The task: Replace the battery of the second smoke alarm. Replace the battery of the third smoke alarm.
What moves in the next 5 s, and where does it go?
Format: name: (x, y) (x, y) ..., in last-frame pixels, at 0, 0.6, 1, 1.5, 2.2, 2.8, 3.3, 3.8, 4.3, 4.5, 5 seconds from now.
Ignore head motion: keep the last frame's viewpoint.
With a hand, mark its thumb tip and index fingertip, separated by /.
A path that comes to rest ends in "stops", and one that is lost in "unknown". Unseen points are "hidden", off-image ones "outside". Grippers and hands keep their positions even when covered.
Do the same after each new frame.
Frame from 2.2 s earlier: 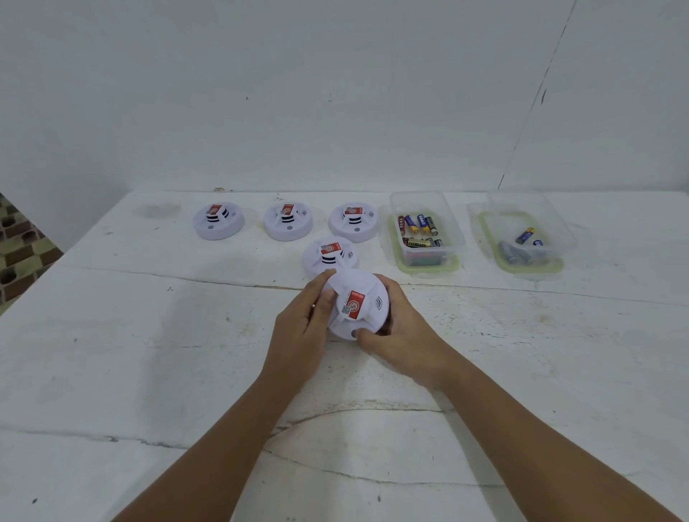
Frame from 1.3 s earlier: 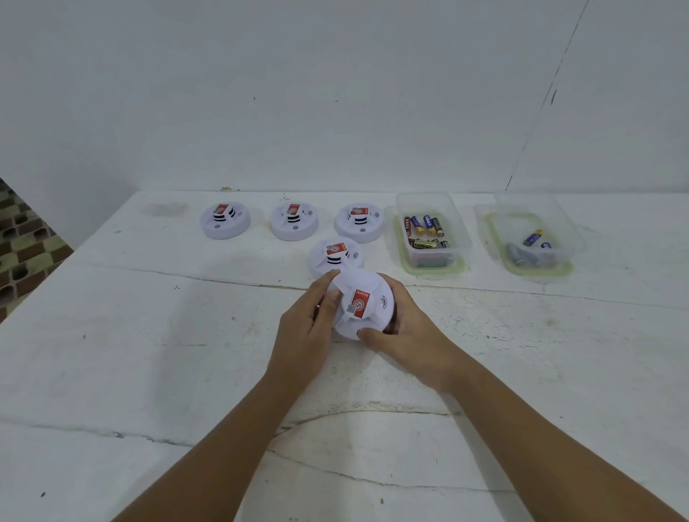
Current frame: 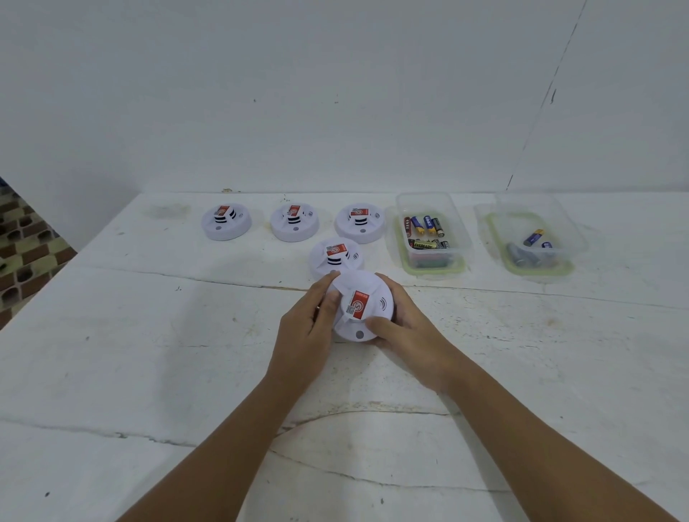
white round smoke alarm: (362, 305) (361, 305) (361, 305) (360, 305) (360, 305) (360, 305) (339, 303) (262, 262) (264, 264) (254, 264) (257, 264)
white round smoke alarm: (226, 221) (226, 221) (226, 221) (226, 221) (226, 221) (226, 221) (226, 221) (226, 221) (226, 221) (226, 221) (212, 220)
left hand: (331, 290)/(340, 273) (331, 291)/(341, 273) (331, 291)/(341, 271) (331, 291)/(341, 272) (332, 291)/(342, 273) (331, 291)/(341, 273) (308, 288)/(321, 275) (234, 259)/(242, 250) (230, 248)/(228, 237) (229, 232)/(219, 214) (219, 226)/(216, 217)
right hand: (365, 322)/(364, 278) (365, 321)/(364, 279) (365, 321)/(363, 279) (364, 320)/(363, 280) (363, 320)/(363, 281) (364, 321)/(362, 281) (333, 342)/(353, 276) (247, 288)/(268, 253) (255, 271)/(270, 238) (246, 251)/(257, 222) (235, 234)/(241, 216)

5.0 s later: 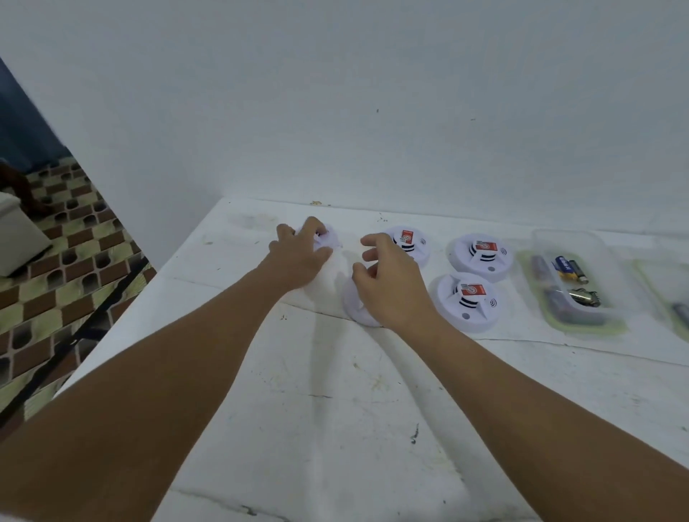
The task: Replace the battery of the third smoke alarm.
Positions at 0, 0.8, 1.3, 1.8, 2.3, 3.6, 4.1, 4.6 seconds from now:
white round smoke alarm: (319, 241) (384, 315) (484, 373) (488, 371) (505, 377) (481, 368) stops
white plastic mounting plate: hidden (394, 314) (491, 372) (581, 373) (543, 412) stops
pair of black batteries: hidden hidden hidden (493, 374) (508, 379) (487, 374) (491, 379) (497, 373)
left hand: (328, 248)/(322, 237) (380, 290)/(406, 281) (463, 316)/(492, 331) (466, 324)/(497, 334) (491, 337)/(518, 344) (455, 333)/(498, 345) stops
right hand: (360, 264)/(363, 243) (388, 336)/(404, 276) (493, 411)/(489, 338) (569, 400)/(593, 346) (536, 386)/(541, 346) (513, 403)/(499, 356) (540, 388)/(512, 365) (504, 375)/(514, 370)

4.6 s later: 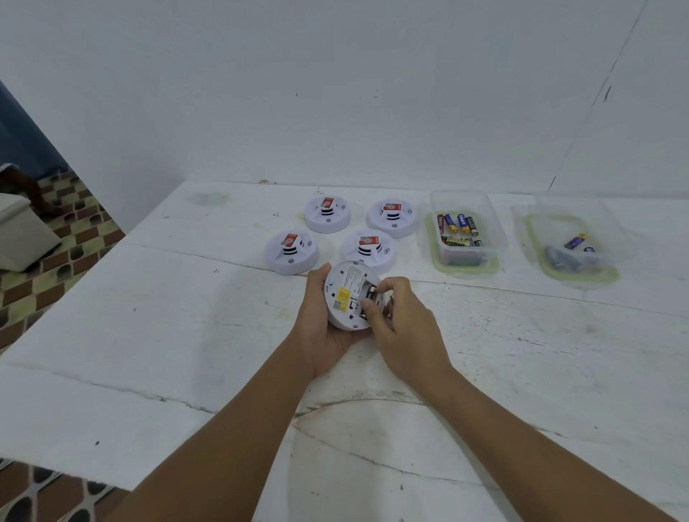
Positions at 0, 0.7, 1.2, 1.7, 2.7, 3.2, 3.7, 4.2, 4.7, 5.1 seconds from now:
white round smoke alarm: (354, 295) (358, 297) (397, 272) (513, 235) (474, 225) (424, 225) (416, 215) stops
pair of black batteries: (371, 301) (376, 301) (449, 275) (591, 238) (579, 245) (575, 248) stops
left hand: (331, 266)/(369, 274) (338, 270)/(374, 278) (380, 239)/(403, 248) (517, 194)/(523, 208) (469, 187)/(476, 203) (412, 189)/(426, 200) (405, 180)/(419, 193) (399, 184)/(414, 195) (401, 187)/(418, 198) (404, 186)/(422, 198)
right hand: (367, 298)/(378, 295) (371, 301)/(386, 299) (437, 267)/(441, 257) (576, 234)/(593, 224) (566, 222)/(569, 197) (489, 217)/(480, 214) (463, 232)/(458, 235) (484, 219)/(470, 219) (463, 224)/(461, 226) (463, 225)/(454, 220)

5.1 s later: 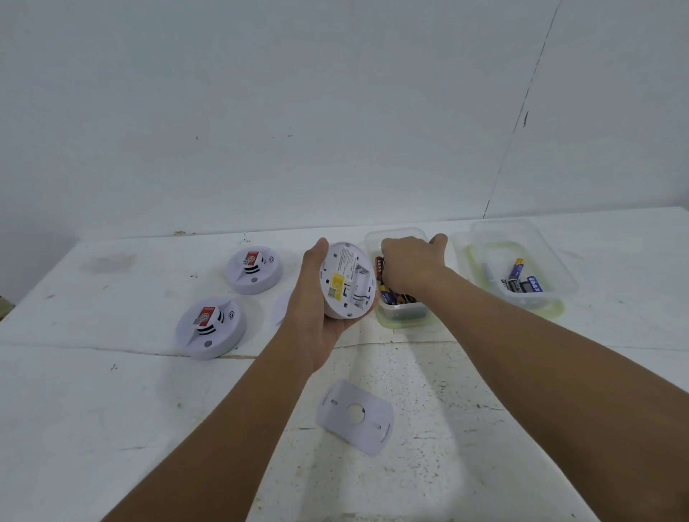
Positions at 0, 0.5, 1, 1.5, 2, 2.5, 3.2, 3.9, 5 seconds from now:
white round smoke alarm: (348, 280) (344, 285) (343, 333) (364, 373) (367, 372) stops
blue and yellow battery: hidden (383, 232) (371, 307) (402, 368) (396, 363) (395, 371) (395, 370) (396, 369) (414, 375)
left hand: (328, 244)/(351, 254) (324, 249)/(347, 256) (317, 297)/(352, 297) (338, 332)/(381, 343) (343, 329)/(386, 338) (335, 335)/(380, 342) (339, 334)/(384, 347) (339, 333)/(384, 345) (339, 332)/(379, 341)
right hand: (403, 269)/(394, 263) (387, 242)/(378, 219) (364, 321)/(370, 291) (407, 368)/(413, 354) (408, 367)/(407, 349) (408, 374)/(404, 352) (409, 373)/(404, 354) (409, 373)/(404, 352) (418, 372)/(426, 355)

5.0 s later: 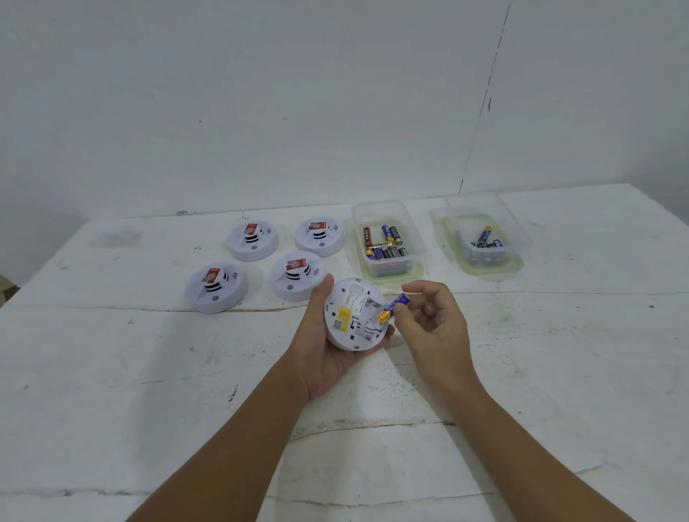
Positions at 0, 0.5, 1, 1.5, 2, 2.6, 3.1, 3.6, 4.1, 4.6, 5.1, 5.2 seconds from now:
white round smoke alarm: (356, 314) (355, 314) (354, 311) (356, 311) (357, 310) (342, 255) (343, 247) (339, 246) (327, 270) (330, 316) stops
blue and yellow battery: (393, 309) (372, 310) (364, 317) (367, 311) (367, 312) (350, 255) (350, 249) (346, 248) (335, 271) (339, 318) stops
blue and yellow battery: hidden hidden hidden hidden hidden hidden hidden hidden (355, 206) (364, 306) (365, 313) (364, 314)
left hand: (330, 279)/(365, 291) (333, 281)/(375, 294) (330, 277)/(370, 293) (337, 275)/(374, 292) (339, 274)/(372, 290) (323, 220)/(351, 231) (324, 214)/(351, 222) (324, 211)/(347, 219) (305, 237)/(336, 245) (306, 284)/(344, 294) stops
right hand: (396, 307)/(402, 291) (376, 318)/(378, 311) (362, 333)/(360, 310) (360, 334)/(377, 317) (371, 308)/(373, 311) (390, 224)/(384, 229) (391, 234)/(389, 233) (392, 234)/(382, 235) (355, 206)/(350, 190) (367, 312)/(369, 291) stops

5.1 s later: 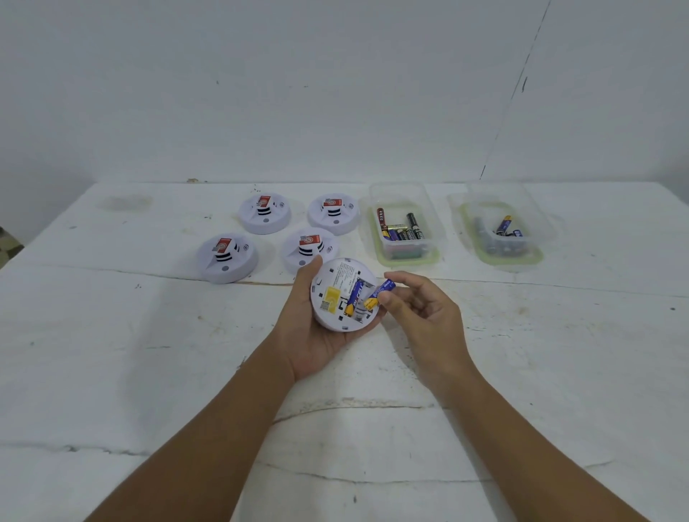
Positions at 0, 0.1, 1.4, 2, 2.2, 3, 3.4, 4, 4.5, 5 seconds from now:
white round smoke alarm: (346, 295) (345, 295) (347, 295) (347, 295) (347, 297) (344, 291) (312, 276) (273, 305) (315, 299) (321, 300)
white plastic mounting plate: hidden hidden hidden hidden hidden hidden (351, 316) (350, 306) (320, 292) (326, 298)
blue and yellow battery: (354, 297) (354, 297) (356, 296) (357, 296) (357, 299) (353, 294) (322, 279) (284, 304) hidden hidden
blue and yellow battery: (380, 294) (379, 295) (378, 288) (366, 301) (365, 304) (362, 298) (333, 282) (295, 307) hidden hidden
left hand: (320, 261)/(355, 272) (320, 261)/(354, 272) (323, 260)/(360, 272) (323, 260)/(363, 274) (323, 261)/(364, 277) (322, 257)/(356, 266) (280, 245)/(323, 250) (252, 272)/(289, 272) (299, 269)/(339, 272) (307, 274)/(347, 278)
right hand: (382, 297)/(387, 277) (383, 297)/(386, 276) (368, 287)/(378, 278) (362, 292)/(374, 287) (364, 295)/(369, 300) (395, 284)/(390, 272) (355, 309)/(353, 287) (341, 325)/(364, 274) (311, 319)/(325, 264) (323, 323)/(320, 276)

